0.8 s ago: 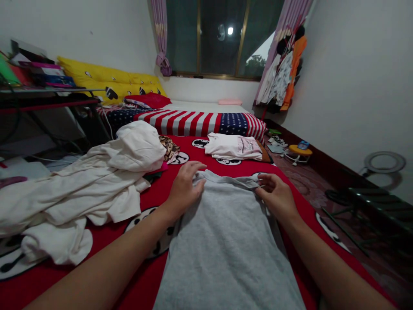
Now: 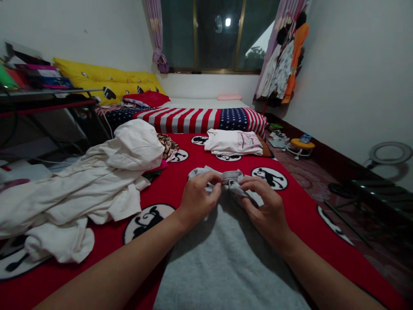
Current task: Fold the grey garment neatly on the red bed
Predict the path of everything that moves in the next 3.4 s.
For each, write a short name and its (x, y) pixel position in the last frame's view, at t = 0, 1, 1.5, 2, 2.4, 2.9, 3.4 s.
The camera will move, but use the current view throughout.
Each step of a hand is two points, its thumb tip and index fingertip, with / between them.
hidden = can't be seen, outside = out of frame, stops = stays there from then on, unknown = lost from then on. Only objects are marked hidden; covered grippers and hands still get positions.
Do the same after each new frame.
left hand: (220, 184)/(224, 182) (212, 171)/(213, 167) (202, 185)/(196, 186) (205, 185)/(207, 184) (214, 183)/(211, 182) (200, 179)/(201, 165) (206, 178)/(212, 169)
right hand: (245, 195)/(241, 193) (260, 176)/(262, 175) (220, 178)/(217, 174) (216, 176)/(223, 181) (226, 162)/(232, 167) (232, 178)/(232, 170) (239, 169)/(241, 174)

